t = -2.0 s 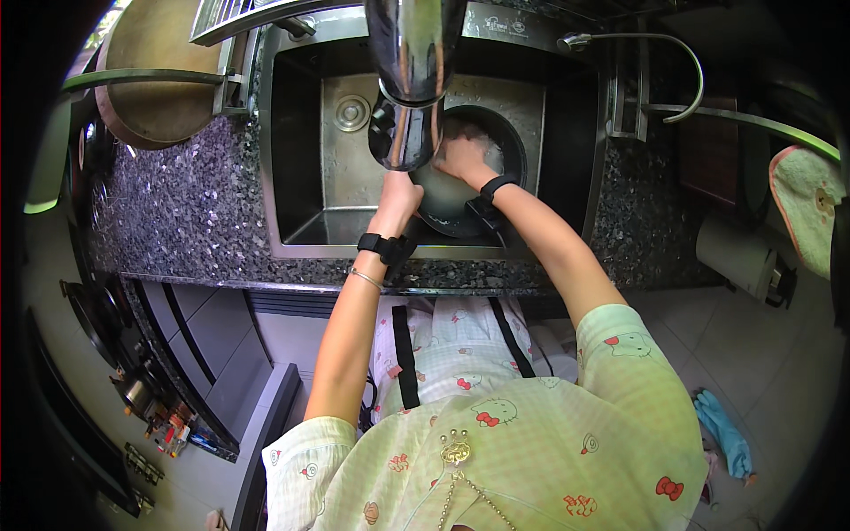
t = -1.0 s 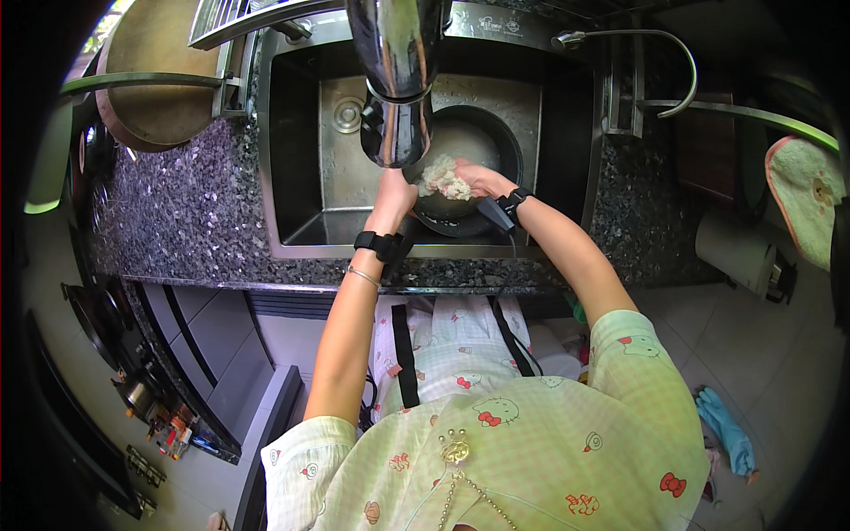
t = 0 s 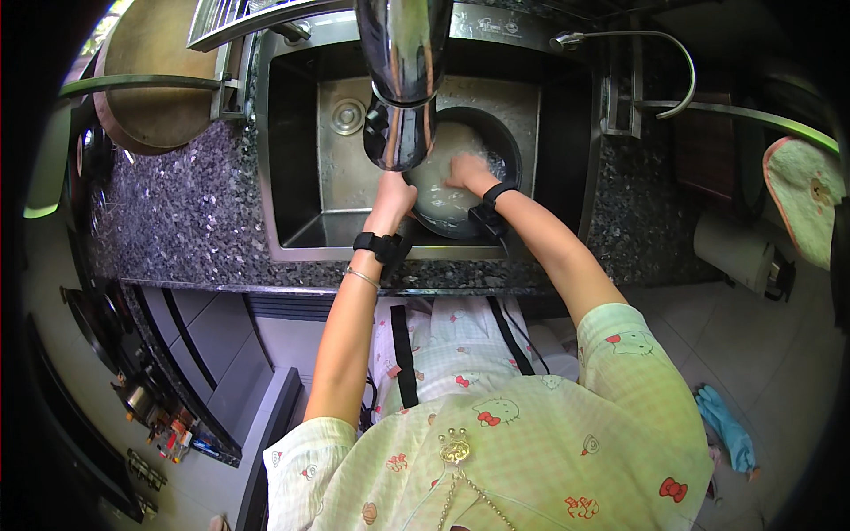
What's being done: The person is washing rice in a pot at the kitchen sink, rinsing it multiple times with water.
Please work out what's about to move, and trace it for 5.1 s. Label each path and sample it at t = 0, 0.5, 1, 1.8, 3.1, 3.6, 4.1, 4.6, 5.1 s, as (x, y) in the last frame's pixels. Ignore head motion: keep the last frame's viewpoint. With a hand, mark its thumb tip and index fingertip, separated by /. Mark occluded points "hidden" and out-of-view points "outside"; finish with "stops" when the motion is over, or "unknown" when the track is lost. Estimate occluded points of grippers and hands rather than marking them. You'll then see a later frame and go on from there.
dark rice cooker pot with rice: (460, 173) (444, 169) (421, 164) stops
chrome pull-out faucet spray head: (398, 133) (398, 133) (398, 133) (424, 114) (426, 155) (418, 146) (433, 156) (441, 154) (409, 136)
left hand: (409, 192)/(403, 148) (387, 177)/(389, 165) (366, 120)/(372, 101) (428, 168)/(457, 78) (433, 187)/(437, 142) (422, 171)/(432, 135) (433, 177)/(443, 143) (445, 183)/(453, 147) (409, 154)/(412, 137)
right hand: (447, 185)/(456, 172) (423, 184)/(421, 191) (438, 151)/(436, 157) (437, 135)/(411, 145) (451, 128)/(424, 128) (425, 146)/(409, 142) (444, 131)/(409, 135) (437, 141)/(414, 137) (431, 146)/(405, 145)

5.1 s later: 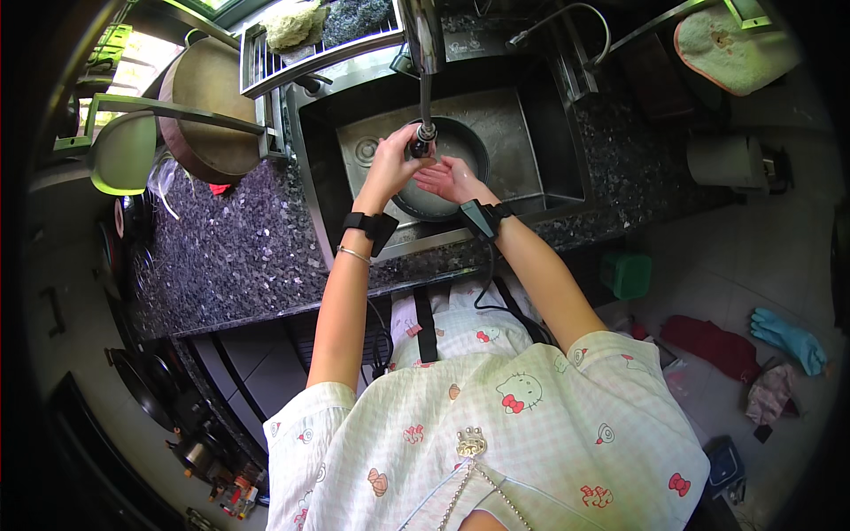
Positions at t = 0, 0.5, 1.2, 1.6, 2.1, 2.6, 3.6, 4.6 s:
chrome pull-out faucet spray head: (422, 141) (433, 143) (406, 143) (416, 164) (478, 145) (414, 134) (446, 114) (434, 99)
left hand: (425, 157)/(425, 142) (442, 163)/(436, 139) (413, 166)/(412, 135) (422, 191)/(419, 164) (485, 169)/(480, 141) (416, 151)/(414, 121) (456, 137)/(443, 120) (392, 135)/(387, 106)
right hand: (441, 158)/(420, 163) (431, 199)/(428, 184) (459, 172)/(459, 181) (464, 171)/(467, 175) (479, 177)/(483, 176) (482, 173)/(483, 172) (484, 174)/(484, 177) (455, 154)/(436, 163)

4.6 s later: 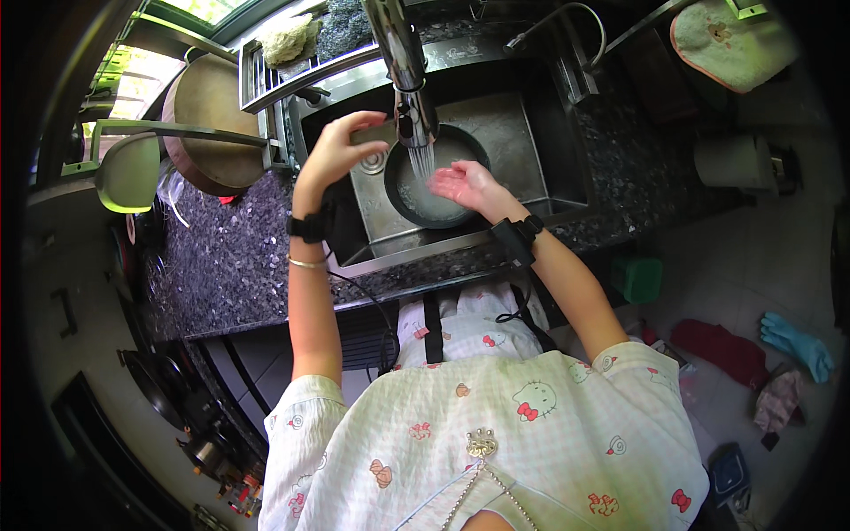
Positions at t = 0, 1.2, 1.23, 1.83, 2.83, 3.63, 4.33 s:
dark rice cooker pot with rice: (437, 177) (433, 181) (432, 182) (391, 190) (365, 218) stops
left hand: (382, 150)/(377, 120) (392, 186)/(384, 189) (389, 185)/(383, 188) (337, 210)/(341, 205) (314, 240)/(304, 248) (324, 238)/(309, 245) (323, 235)/(307, 244)
right hand: (451, 162)/(432, 172) (475, 192)/(484, 183) (473, 192)/(480, 183) (448, 184)/(456, 179) (425, 216)/(430, 204) (430, 209)/(430, 200) (425, 208)/(424, 200)

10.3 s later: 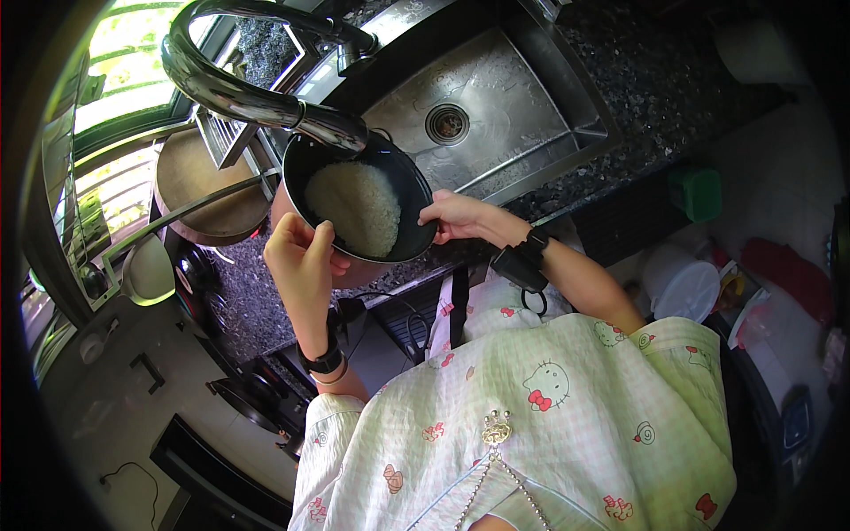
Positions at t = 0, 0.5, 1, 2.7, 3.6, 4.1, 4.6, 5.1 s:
right hand: (417, 220)/(420, 219) (417, 224)/(420, 222) (417, 224)/(419, 224) (415, 225)/(418, 224) (414, 224)/(416, 224) (428, 199)/(433, 191) (436, 206)/(433, 198) (435, 210)/(434, 203)

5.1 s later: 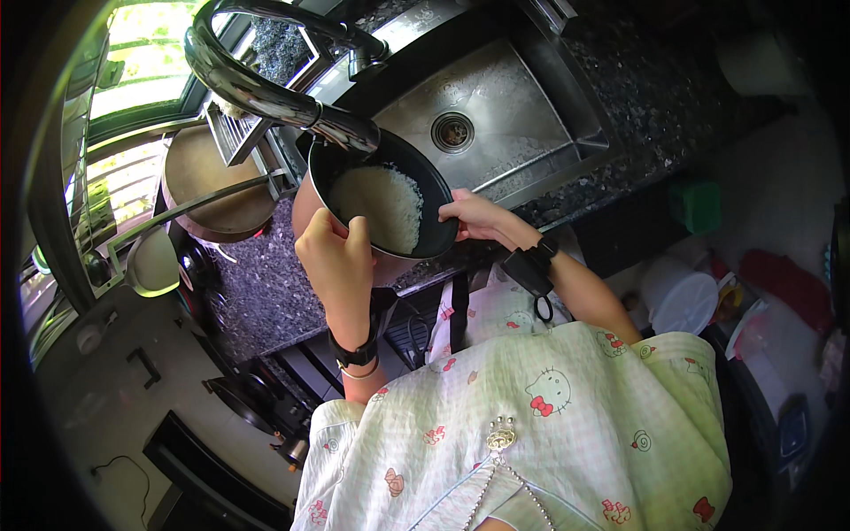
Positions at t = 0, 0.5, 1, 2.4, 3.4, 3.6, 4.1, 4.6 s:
right hand: (439, 216)/(438, 209) (438, 222)/(436, 217) (435, 223)/(435, 218) (430, 223)/(429, 220) stops

